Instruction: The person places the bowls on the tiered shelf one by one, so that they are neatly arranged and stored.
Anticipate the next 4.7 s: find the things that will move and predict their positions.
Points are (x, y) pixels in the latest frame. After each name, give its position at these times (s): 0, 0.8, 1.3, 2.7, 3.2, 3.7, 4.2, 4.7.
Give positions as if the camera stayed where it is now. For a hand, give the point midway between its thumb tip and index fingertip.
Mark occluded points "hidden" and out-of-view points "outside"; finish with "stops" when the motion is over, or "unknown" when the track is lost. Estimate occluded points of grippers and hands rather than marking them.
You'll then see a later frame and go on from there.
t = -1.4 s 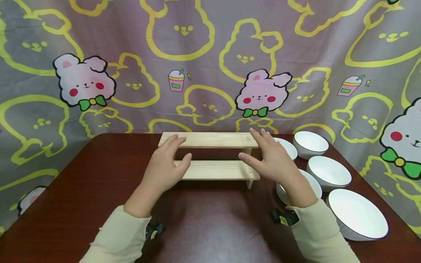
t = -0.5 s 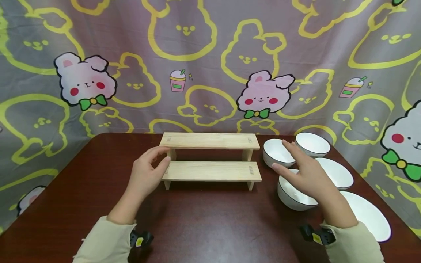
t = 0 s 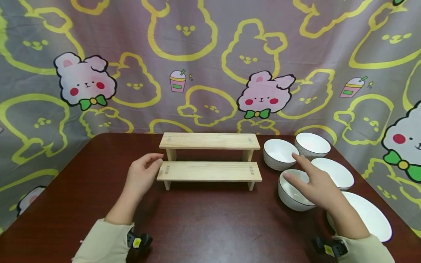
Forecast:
white bowl with dark rim: (299, 191) (299, 191) (299, 191) (297, 190) (298, 190) (298, 187) (297, 180) (293, 170)
left hand: (161, 157) (157, 161) (161, 162) (162, 166) stops
right hand: (289, 163) (291, 176) (288, 180) (286, 178) (287, 178) (286, 174) (285, 168) (281, 157)

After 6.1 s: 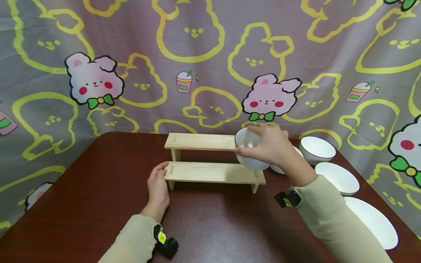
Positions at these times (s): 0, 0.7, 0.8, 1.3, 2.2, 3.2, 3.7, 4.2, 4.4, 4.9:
white bowl with dark rim: (255, 148) (228, 144) (223, 144) (204, 140) (190, 135) (179, 132) stops
right hand: (242, 139) (215, 136) (212, 136) (193, 132) (180, 131) (170, 132) (167, 129) (165, 122) (166, 117) (174, 113)

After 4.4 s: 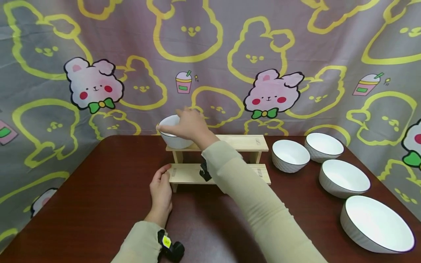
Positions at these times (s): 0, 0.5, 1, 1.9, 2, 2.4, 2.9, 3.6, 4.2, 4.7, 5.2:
right hand: (166, 119) (174, 114) (190, 110) (228, 113) (232, 113) (254, 115) (280, 125) (286, 144) (288, 151) stops

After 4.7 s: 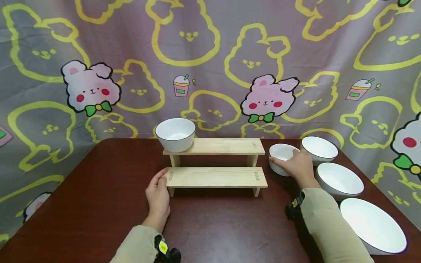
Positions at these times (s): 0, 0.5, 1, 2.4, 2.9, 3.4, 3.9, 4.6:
white bowl with dark rim: (286, 160) (287, 160) (286, 158) (283, 130) (267, 124) (247, 124) (232, 127) (221, 134)
right hand: (284, 156) (286, 155) (286, 152) (284, 123) (269, 119) (247, 119) (234, 119) (220, 128)

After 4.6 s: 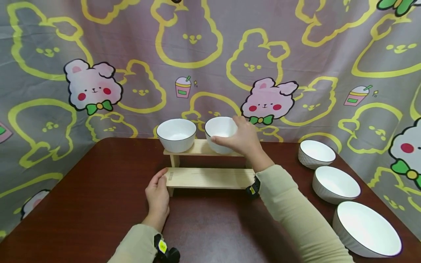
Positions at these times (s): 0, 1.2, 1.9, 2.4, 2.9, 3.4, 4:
right hand: (221, 129) (213, 128) (218, 126) (240, 121) (270, 126) (309, 150) (357, 186)

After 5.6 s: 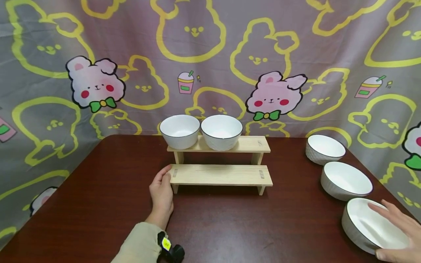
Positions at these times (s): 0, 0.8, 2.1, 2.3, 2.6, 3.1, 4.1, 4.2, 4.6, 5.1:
white bowl with dark rim: (376, 228) (376, 224) (370, 192) (365, 187) (353, 180) (334, 167) (294, 144) (291, 143) (280, 138) (269, 137)
right hand: (371, 219) (373, 219) (365, 192) (360, 186) (349, 178) (330, 163) (293, 138) (289, 137) (277, 132) (266, 130)

